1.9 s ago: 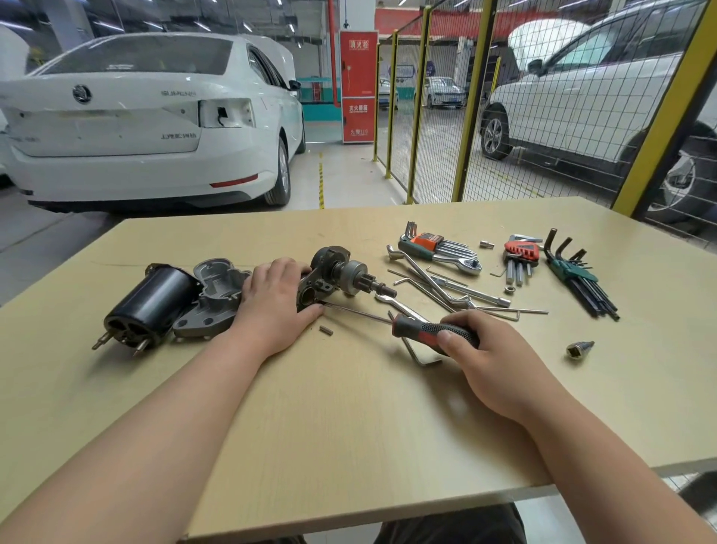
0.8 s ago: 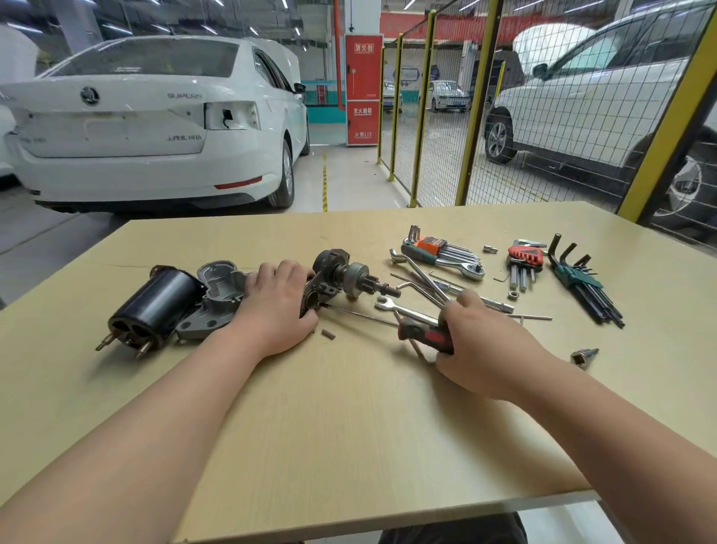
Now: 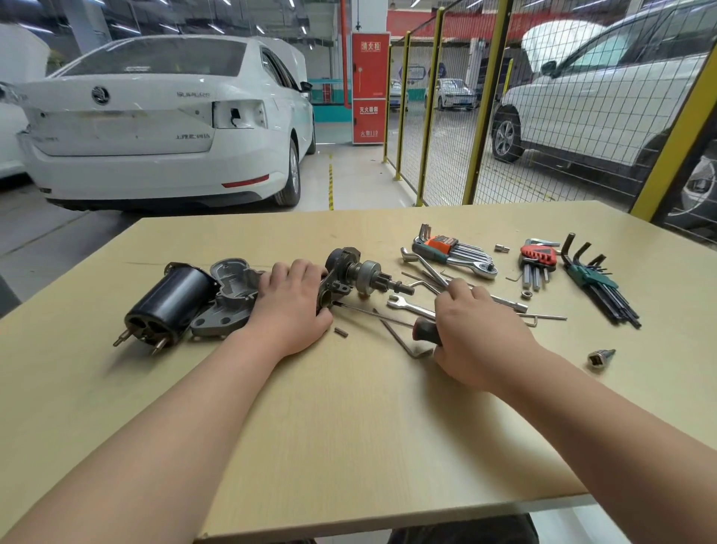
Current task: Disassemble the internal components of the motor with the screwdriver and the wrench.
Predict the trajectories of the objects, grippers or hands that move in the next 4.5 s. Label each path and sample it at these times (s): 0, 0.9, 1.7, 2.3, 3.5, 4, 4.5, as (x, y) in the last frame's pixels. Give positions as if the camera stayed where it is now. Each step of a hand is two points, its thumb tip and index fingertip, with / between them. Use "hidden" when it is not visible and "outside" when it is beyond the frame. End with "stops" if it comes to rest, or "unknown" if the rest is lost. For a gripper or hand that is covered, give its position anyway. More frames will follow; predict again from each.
red and black screwdriver: (423, 330) (422, 333) (400, 338) (400, 337) (449, 341) stops
cylindrical solenoid body: (322, 293) (317, 294) (318, 297) (317, 297) (319, 300) (313, 301) (316, 307)
left hand: (329, 301)/(323, 266) (325, 303)/(324, 266) (325, 306)/(324, 268) (325, 308)/(324, 267) (310, 282)/(322, 289) (305, 279)/(320, 294) (309, 286)/(324, 297)
right hand: (442, 335)/(444, 316) (409, 336)/(427, 325) (425, 342)/(416, 338) (406, 333)/(410, 325) (332, 304)/(331, 309) (322, 301)/(331, 311) (331, 313)/(330, 311)

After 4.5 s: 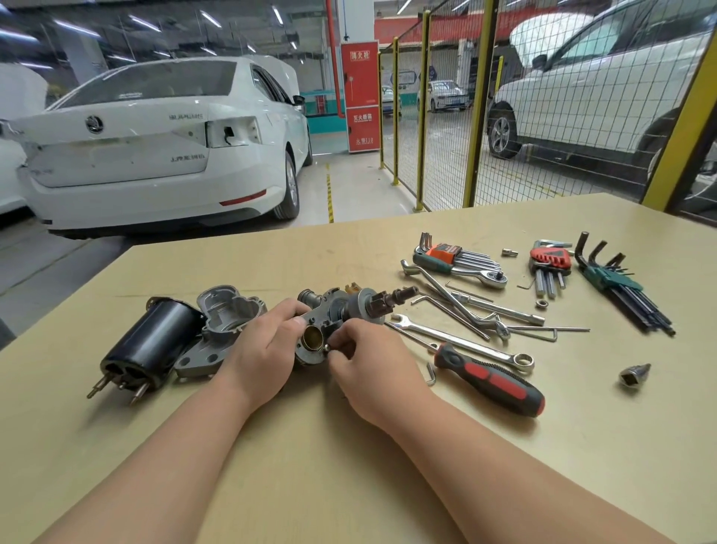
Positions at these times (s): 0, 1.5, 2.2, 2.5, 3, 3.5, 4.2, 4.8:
thin silver hex key: (450, 314) (450, 314) (450, 314) hidden hidden hidden (492, 250) hidden
right hand: (327, 343)/(326, 340) (327, 338)/(325, 333) (462, 290)/(459, 292) (446, 290)/(435, 286) (446, 289)/(440, 289) (438, 284)/(445, 292) (540, 251)/(522, 241) (595, 281)/(578, 256)

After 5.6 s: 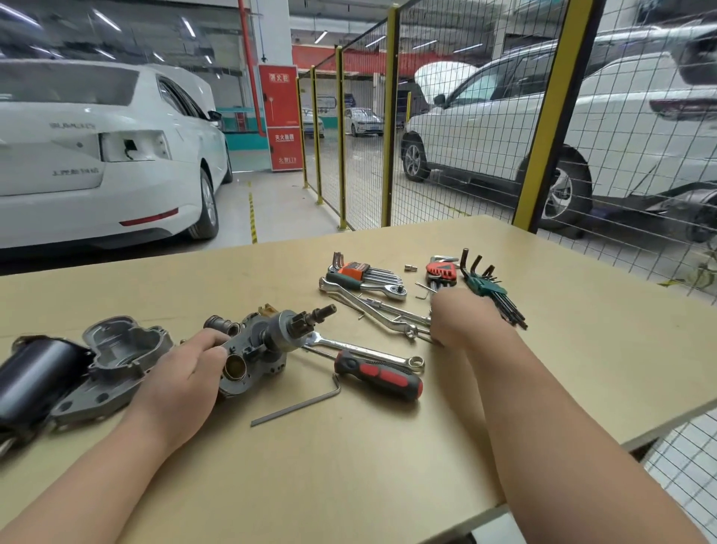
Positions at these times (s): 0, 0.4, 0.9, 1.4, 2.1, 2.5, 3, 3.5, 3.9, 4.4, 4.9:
pinion shaft assembly with mounting plate: (274, 334) (279, 335) (256, 353) (251, 350) (258, 348) (256, 346) (247, 352) (248, 351) (248, 350) (247, 351) (252, 366)
thin silver hex key: hidden (355, 278) (261, 306) (265, 311) (247, 310) (242, 301) (257, 290) (274, 296) (274, 286) (238, 321) (222, 329)
left hand: (218, 347)/(242, 350) (219, 346)/(242, 353) (208, 337)/(226, 357) (210, 338)/(229, 357) (206, 335)/(218, 354) (207, 333)/(211, 360) (209, 334)/(210, 361) (207, 333)/(215, 356) (208, 333)/(216, 359) (209, 330)/(208, 360) (210, 338)/(212, 366)
right hand: (447, 327)/(444, 327) (355, 288)/(346, 263) (264, 304)/(260, 305) (256, 309)/(267, 275) (268, 260)/(263, 283) (268, 264)/(243, 263) (249, 278)/(241, 300) (254, 301)/(249, 325) (249, 300)/(254, 324) (257, 301)/(268, 326) (221, 320)/(242, 328)

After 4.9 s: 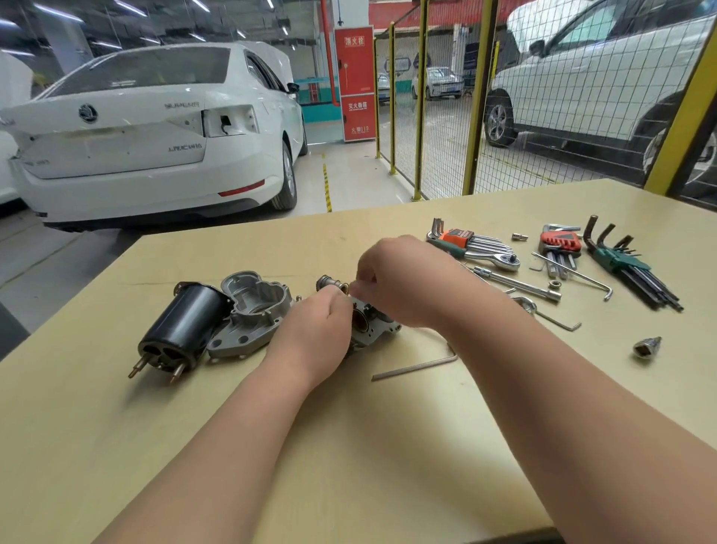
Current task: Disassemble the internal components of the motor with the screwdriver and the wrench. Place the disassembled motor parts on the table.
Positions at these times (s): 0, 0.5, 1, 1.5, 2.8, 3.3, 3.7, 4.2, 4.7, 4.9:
pinion shaft assembly with mounting plate: (373, 323) (374, 335) (376, 333) (375, 330) (378, 297) (348, 295) (348, 297) (366, 285) (398, 267) (373, 284)
cylindrical solenoid body: hidden hidden hidden hidden hidden hidden (292, 306) (276, 347) (302, 326) (320, 340)
thin silver hex key: (350, 285) hidden hidden hidden hidden (422, 275) stops
left hand: (339, 293)/(337, 320) (352, 298)/(362, 312) (353, 298)/(364, 312) (350, 297)/(360, 314) (323, 290)/(317, 321) (307, 292)/(283, 321) (302, 306)/(299, 299) (305, 360)/(294, 311) (281, 277)/(310, 305) (323, 287)/(326, 300)
right hand: (349, 276)/(364, 286) (368, 292)/(379, 309) (374, 289)/(390, 306) (379, 294)/(380, 306) (358, 225)/(369, 238) (357, 340)/(357, 345) (382, 285)/(384, 279) (358, 252)/(357, 259) (386, 247)/(376, 249) (376, 248)/(346, 266)

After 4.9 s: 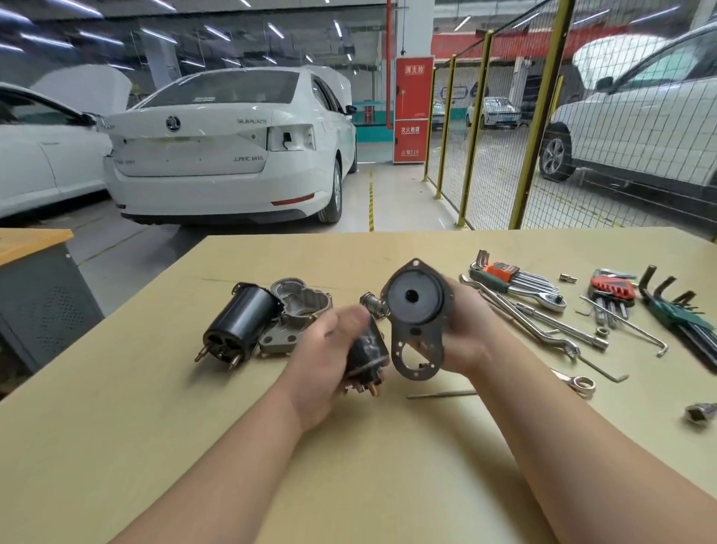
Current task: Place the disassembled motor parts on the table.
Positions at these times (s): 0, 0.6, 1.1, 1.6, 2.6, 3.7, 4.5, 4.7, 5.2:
pinion shaft assembly with mounting plate: (416, 306) (401, 297) (384, 301) (393, 300) (366, 265) stops
cylindrical solenoid body: (364, 351) (368, 348) (391, 392) (391, 392) (358, 331) (247, 395) stops
metal solenoid plunger: (373, 304) (373, 304) (373, 304) (373, 304) (373, 304) (368, 347) (385, 333) (370, 336) (372, 334)
coil spring: (383, 308) (383, 308) (383, 308) (383, 308) (383, 308) (359, 349) (336, 323) (351, 347) (349, 346)
left hand: (374, 304)/(372, 315) (410, 371)/(382, 303) (407, 351)/(378, 311) (398, 338)/(382, 304) (395, 364)/(374, 319) (373, 368)/(349, 320) (345, 332)/(334, 318) (346, 353)/(332, 349) (286, 482)/(277, 466)
right hand: (423, 273)/(393, 286) (394, 269)/(396, 261) (361, 306)/(366, 264) (373, 280)/(388, 245) (358, 248)/(382, 235) (364, 334)/(366, 340) (383, 333)/(384, 334) (367, 328)/(370, 328) (433, 354)/(426, 359)

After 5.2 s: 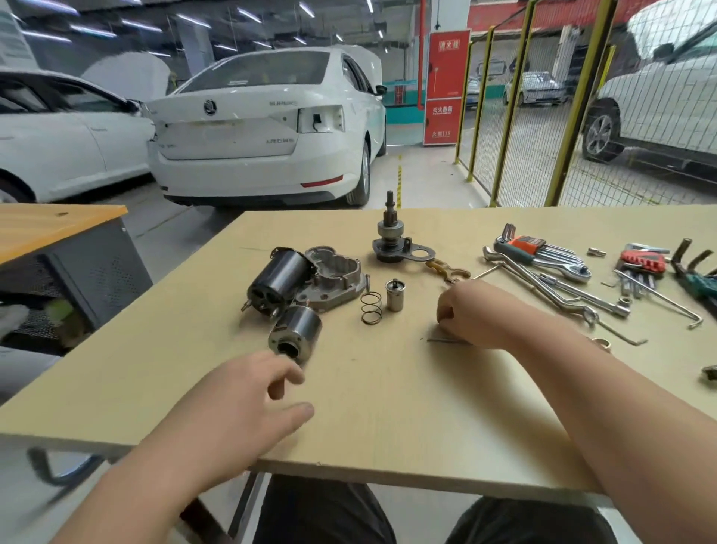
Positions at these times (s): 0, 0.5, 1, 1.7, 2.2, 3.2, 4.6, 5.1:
cylindrical solenoid body: (295, 333) (295, 333) (287, 312) (339, 318) (352, 321) stops
tan fork lever: (447, 270) (447, 270) (437, 268) (425, 254) (414, 301) stops
left hand: (317, 403)/(309, 391) (359, 349)/(363, 356) (304, 309)/(282, 293) (336, 288)/(335, 286) (332, 283)/(338, 306) stops
right hand: (451, 315)/(445, 321) (441, 331)/(434, 331) (445, 253)/(443, 259) (414, 247)/(431, 258) (454, 249)/(456, 262) (466, 295)/(460, 292) (462, 294)/(476, 299) (459, 297)/(481, 305)

